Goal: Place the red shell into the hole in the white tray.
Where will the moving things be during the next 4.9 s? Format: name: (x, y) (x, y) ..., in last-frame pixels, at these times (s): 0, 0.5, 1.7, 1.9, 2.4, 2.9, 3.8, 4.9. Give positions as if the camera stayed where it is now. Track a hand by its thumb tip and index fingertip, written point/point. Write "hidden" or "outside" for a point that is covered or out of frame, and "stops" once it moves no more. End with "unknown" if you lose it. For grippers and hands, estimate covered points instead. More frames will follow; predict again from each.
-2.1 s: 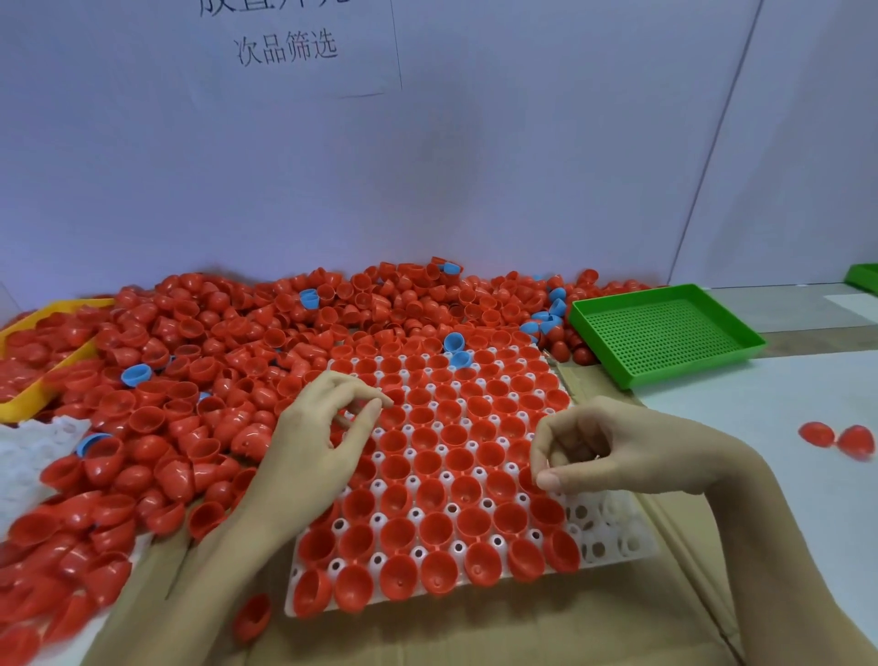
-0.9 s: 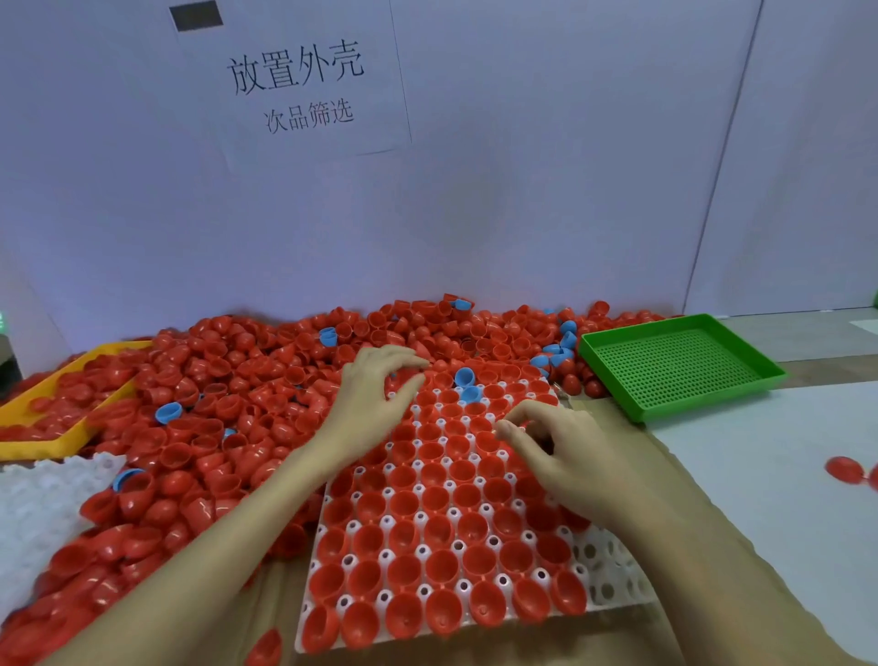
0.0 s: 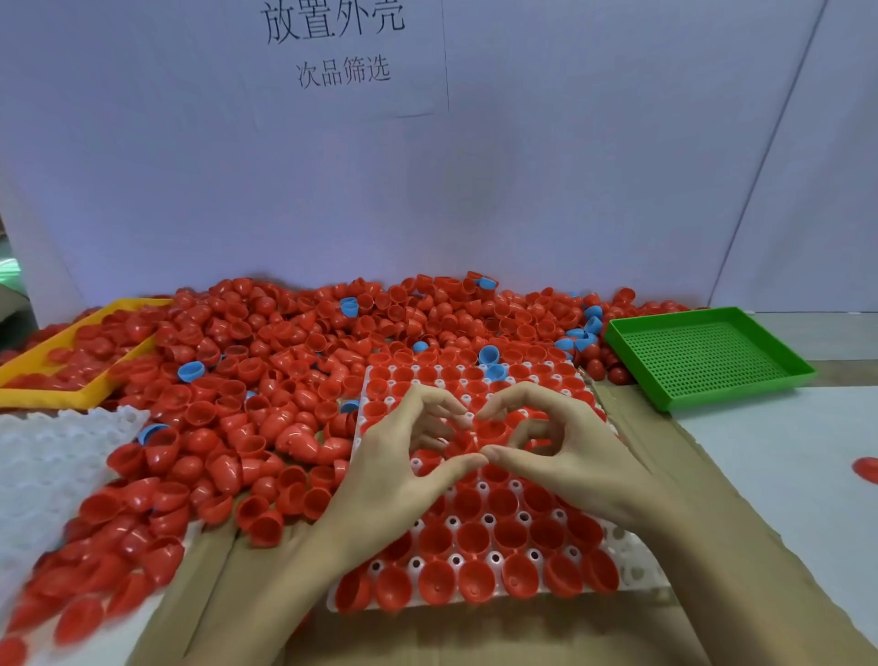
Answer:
red plastic shell: (490, 428) (477, 468) (617, 510) (620, 525) (594, 530) stops
red plastic shell: hidden hidden hidden hidden hidden hidden (517, 405) (498, 443)
left hand: (485, 460)/(462, 411) (471, 454)/(464, 385) (419, 432)/(422, 421) (418, 433)/(422, 423) (445, 388)/(447, 379) (496, 326)/(478, 352) (501, 424)/(507, 409) (453, 434)/(452, 386)
right hand: (484, 452)/(485, 416) (483, 455)/(464, 434) (630, 531)/(627, 508) (628, 528)/(624, 506) (575, 379)/(572, 418) (581, 375)/(578, 420) (542, 419)/(526, 393) (514, 446)/(501, 432)

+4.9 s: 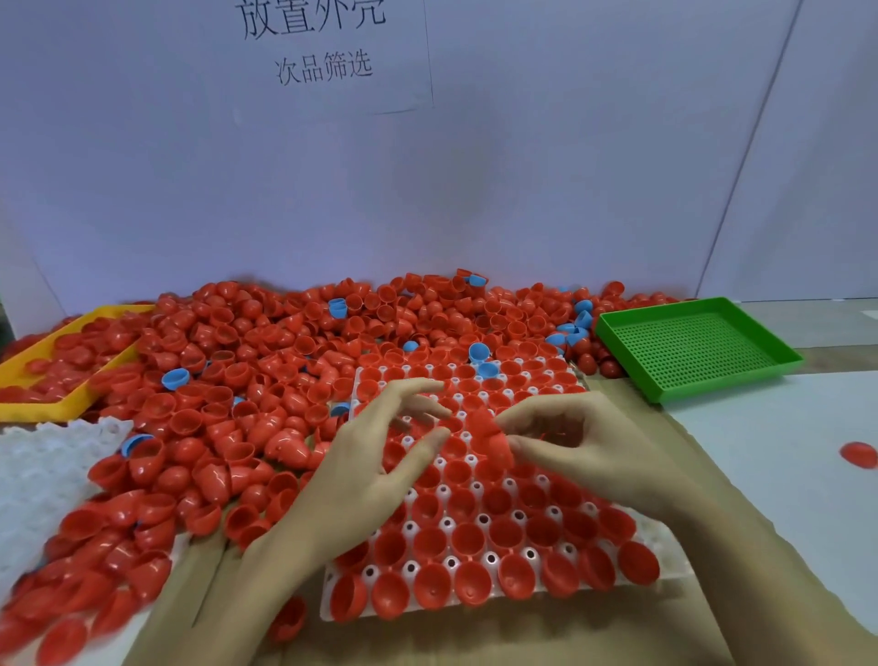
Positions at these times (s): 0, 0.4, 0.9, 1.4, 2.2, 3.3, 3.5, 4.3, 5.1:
red plastic shell: (492, 442) (633, 510) (657, 520) stops
left hand: (446, 435)/(444, 386) (395, 404)/(405, 388) (391, 404)/(400, 392) (393, 581)/(429, 433) (422, 474)/(431, 416) (446, 518)/(439, 410) (429, 452)/(433, 402) (455, 395)/(449, 370) (378, 451)/(383, 397)
right hand: (508, 444)/(495, 431) (637, 500)/(628, 497) (667, 511)/(655, 499) (554, 424)/(553, 429) (510, 467)/(489, 423) (521, 430)/(507, 385) (521, 425)/(507, 386) (532, 397)/(516, 369) (591, 353)/(564, 347)

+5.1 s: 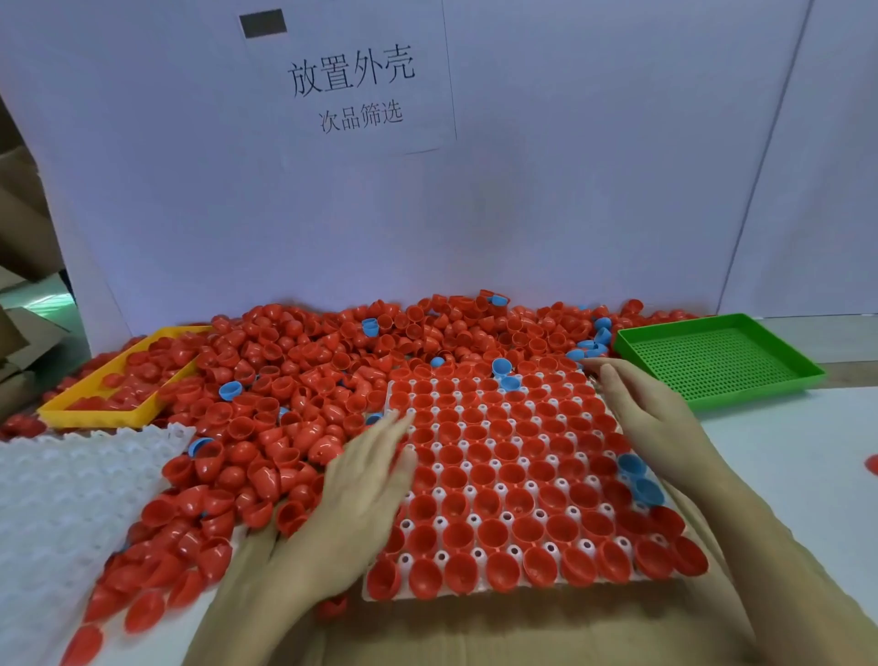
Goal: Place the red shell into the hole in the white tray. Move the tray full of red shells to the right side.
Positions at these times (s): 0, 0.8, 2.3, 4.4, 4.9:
white tray filled with red shells: (510, 467) (509, 467) hidden hidden (810, 322)
left hand: (413, 449)/(416, 404) (379, 446)/(379, 462) unknown
right hand: (604, 364)/(580, 360) (591, 407)/(598, 394) unknown

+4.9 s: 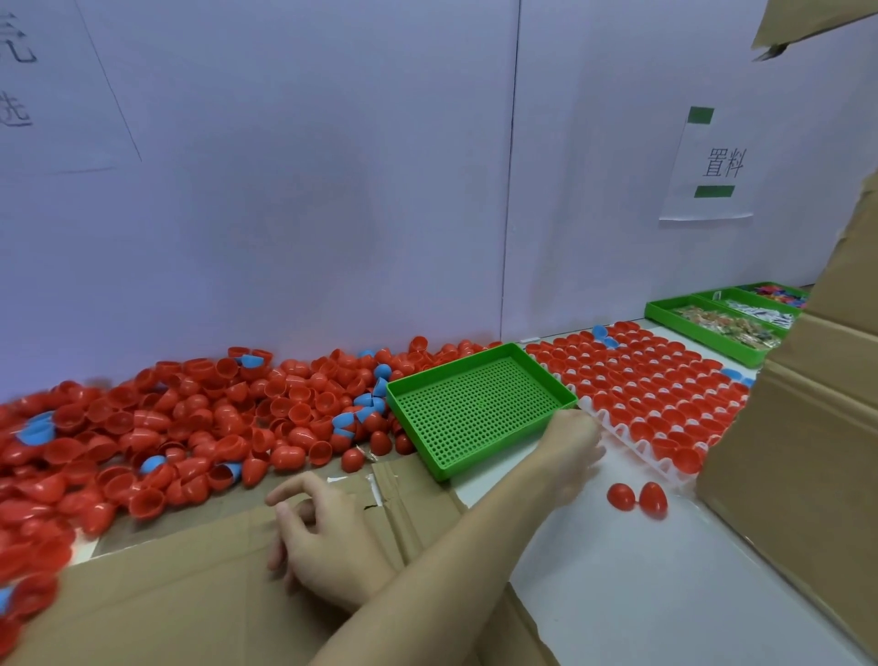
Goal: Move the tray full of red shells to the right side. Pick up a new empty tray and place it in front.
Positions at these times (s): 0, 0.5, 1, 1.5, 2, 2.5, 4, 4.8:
empty white tray: hidden hidden hidden hidden hidden outside outside (230, 628)

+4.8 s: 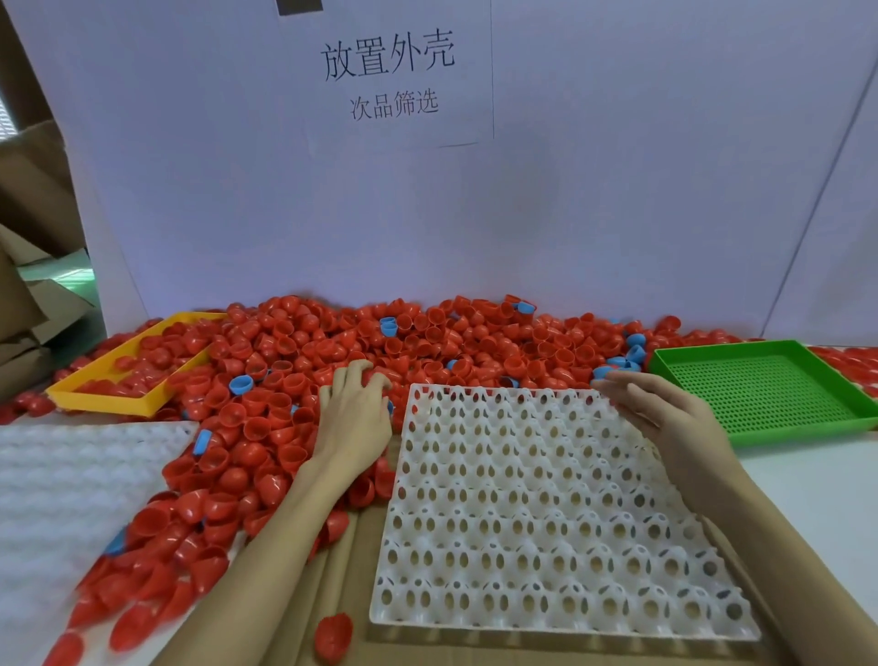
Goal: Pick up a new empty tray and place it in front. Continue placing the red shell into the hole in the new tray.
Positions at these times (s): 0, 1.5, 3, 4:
red plastic shell: (372, 378) (516, 432) hidden (453, 375)
left hand: (380, 395)/(387, 386) (497, 430)/(502, 427) (423, 393)/(431, 390) (471, 437)/(466, 430)
right hand: (626, 390)/(606, 377) (525, 458)/(517, 419) (525, 460)/(501, 436) (487, 385)/(463, 381)

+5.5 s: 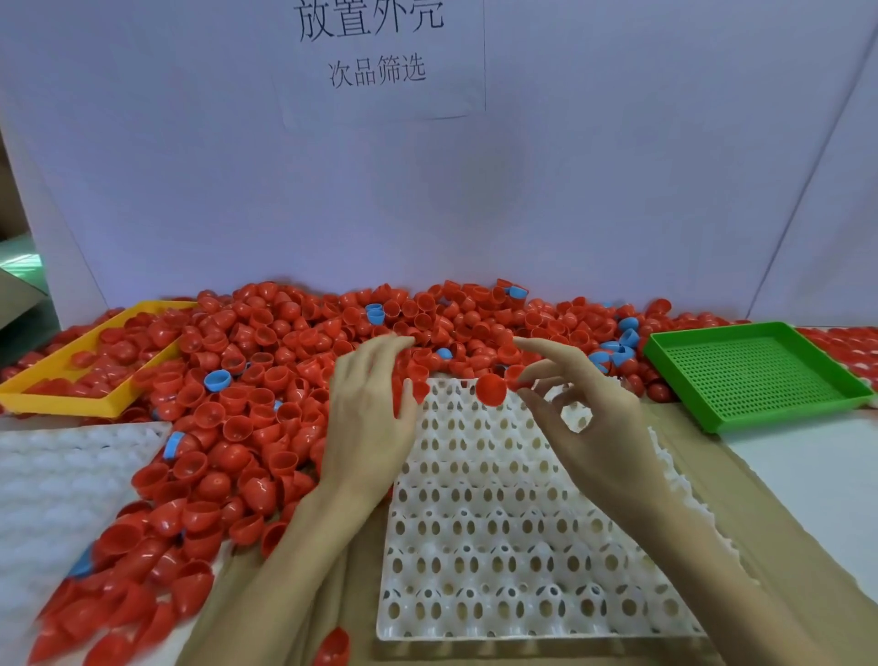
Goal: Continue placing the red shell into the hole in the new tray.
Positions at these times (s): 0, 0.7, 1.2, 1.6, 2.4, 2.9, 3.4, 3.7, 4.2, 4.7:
red plastic shell: (491, 390) (495, 405) (460, 389) (439, 380) (442, 389) (442, 389) hidden hidden hidden hidden
red plastic shell: (416, 384) (463, 396) (397, 391) (423, 394) (417, 390) (417, 390) hidden hidden hidden hidden
red plastic shell: hidden hidden hidden hidden hidden hidden (452, 396) (460, 401) (469, 403) (466, 418)
left hand: (408, 383)/(413, 341) (477, 409)/(471, 360) (433, 379)/(410, 390) (452, 394)/(440, 374) (363, 368)/(340, 357) (345, 374)/(333, 359) (471, 405)/(459, 392) (484, 417)/(460, 372) (464, 388)/(479, 390) (490, 419)/(483, 404)
right hand: (525, 395)/(522, 344) (492, 421)/(492, 371) (491, 441)/(484, 394) (486, 450)/(475, 413) (489, 453)/(475, 419) (488, 452)/(475, 420) (489, 420)/(491, 370) (496, 419)/(486, 387) (488, 418)/(478, 384) (493, 427)/(482, 402)

